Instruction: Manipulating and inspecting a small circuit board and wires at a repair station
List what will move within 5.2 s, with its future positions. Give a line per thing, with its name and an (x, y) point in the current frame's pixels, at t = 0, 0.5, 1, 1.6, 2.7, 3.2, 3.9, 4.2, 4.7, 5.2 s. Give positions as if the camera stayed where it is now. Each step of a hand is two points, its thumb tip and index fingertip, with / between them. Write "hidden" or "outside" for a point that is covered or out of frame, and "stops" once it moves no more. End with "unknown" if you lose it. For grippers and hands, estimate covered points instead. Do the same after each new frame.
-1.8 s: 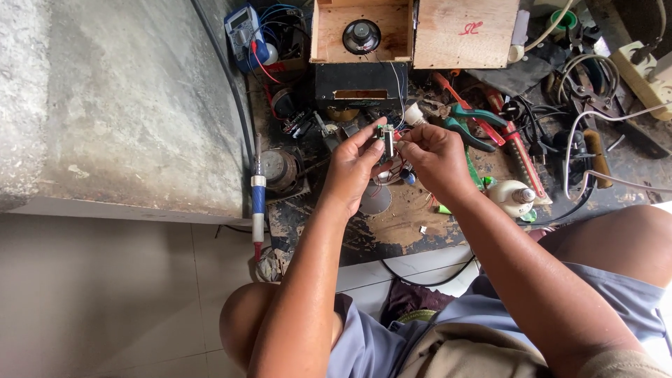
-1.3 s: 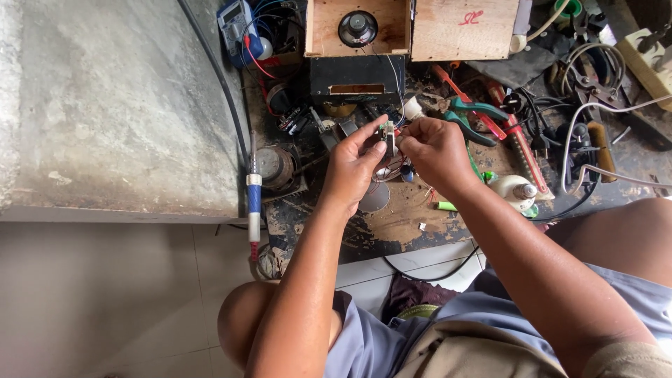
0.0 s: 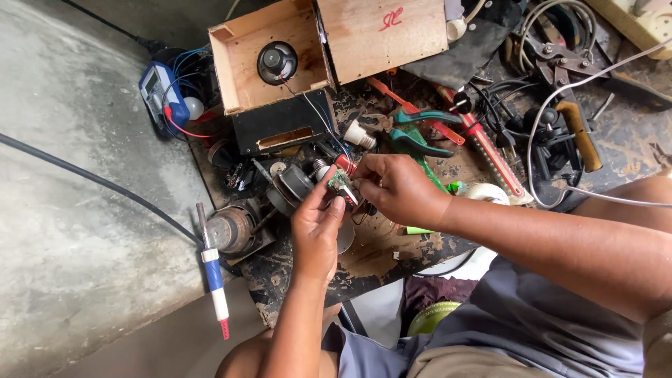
small green circuit board: (342, 185) (342, 185) (346, 184) (329, 186) (232, 120) (227, 75) (254, 86) stops
thin wire lead with small white connector: (358, 196) (360, 201) (362, 199) (373, 185) (384, 183) (397, 190) (397, 157) (388, 151) (350, 140) hidden
left hand: (342, 201)/(335, 172) (342, 204)/(334, 176) (347, 199)/(337, 166) (329, 198)/(319, 165) (217, 124)/(212, 99) (230, 74)/(213, 70) (252, 160)/(242, 145) (256, 208)/(250, 194) (265, 199)/(259, 178) (275, 196)/(269, 174)
right hand: (360, 185)/(357, 184) (360, 186)/(356, 186) (361, 186)/(360, 185) (375, 178)/(374, 178) (394, 185)/(393, 184) (394, 174)/(395, 170) (402, 150)/(396, 139) (395, 148)/(390, 139) (350, 137)/(348, 129) (342, 127)/(346, 126)

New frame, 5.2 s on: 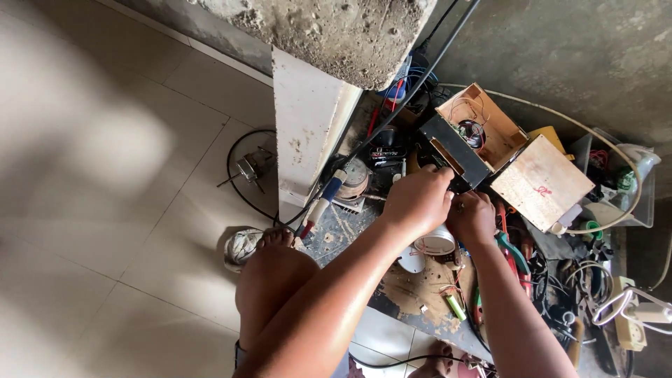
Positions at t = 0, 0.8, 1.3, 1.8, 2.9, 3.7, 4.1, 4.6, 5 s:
narrow blue circuit board with white back: hidden hidden (458, 252) (461, 247) (478, 236) (463, 240) (464, 255) stops
thin wire lead with small white connector: hidden hidden (461, 273) (468, 278) (441, 269) (437, 265) hidden hidden hidden
left hand: (446, 195)/(449, 181) (445, 214)/(446, 203) (461, 260)/(463, 252) (452, 237)/(451, 235) (464, 235)/(466, 225) (448, 238)/(454, 229) (447, 243)/(457, 244) (448, 248)/(457, 249) (446, 248)/(457, 250)
right hand: (451, 202)/(453, 204) (483, 235)/(485, 229) (461, 270)/(466, 269) (481, 273)/(478, 272) (434, 270)/(442, 269) (433, 269)/(441, 267) (434, 270)/(443, 275) (430, 273)/(440, 277) (429, 273)/(439, 272)

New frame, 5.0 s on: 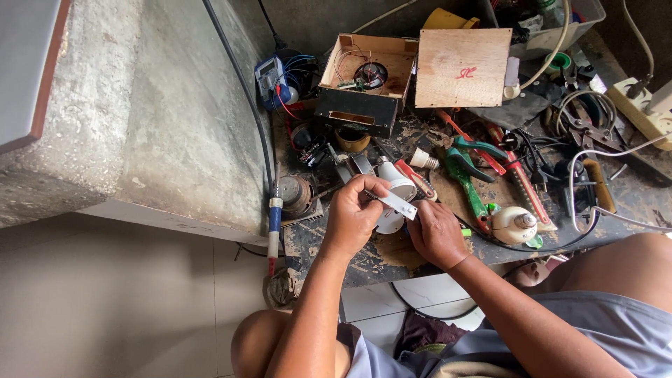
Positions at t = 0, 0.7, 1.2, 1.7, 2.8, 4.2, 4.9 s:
narrow blue circuit board with white back: (397, 204) (381, 202) (381, 196) (383, 197) (404, 192) stops
thin wire lead with small white connector: hidden (426, 204) (440, 194) (410, 213) (413, 217) (416, 220) (413, 213)
left hand: (379, 203)/(385, 199) (366, 204)/(385, 183) (378, 199)/(381, 162) (380, 199)/(375, 152) (408, 206)/(404, 173) (403, 206)/(404, 170) (407, 211)/(412, 188)
right hand: (409, 220)/(415, 214) (430, 202)/(428, 198) (443, 187)/(444, 186) (409, 213)/(411, 212) (409, 211)/(410, 210) (411, 211)/(412, 216) (415, 217)/(419, 213)

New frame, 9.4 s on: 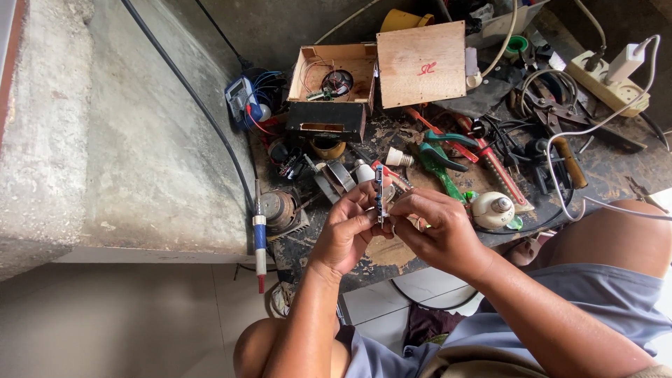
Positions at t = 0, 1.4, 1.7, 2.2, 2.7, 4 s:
narrow blue circuit board with white back: (379, 195) (382, 202) (376, 199) (384, 190) (392, 186) (390, 186)
left hand: (378, 211)/(384, 189) (377, 218)/(379, 190) (371, 213)/(372, 189) (383, 214)/(376, 204) stops

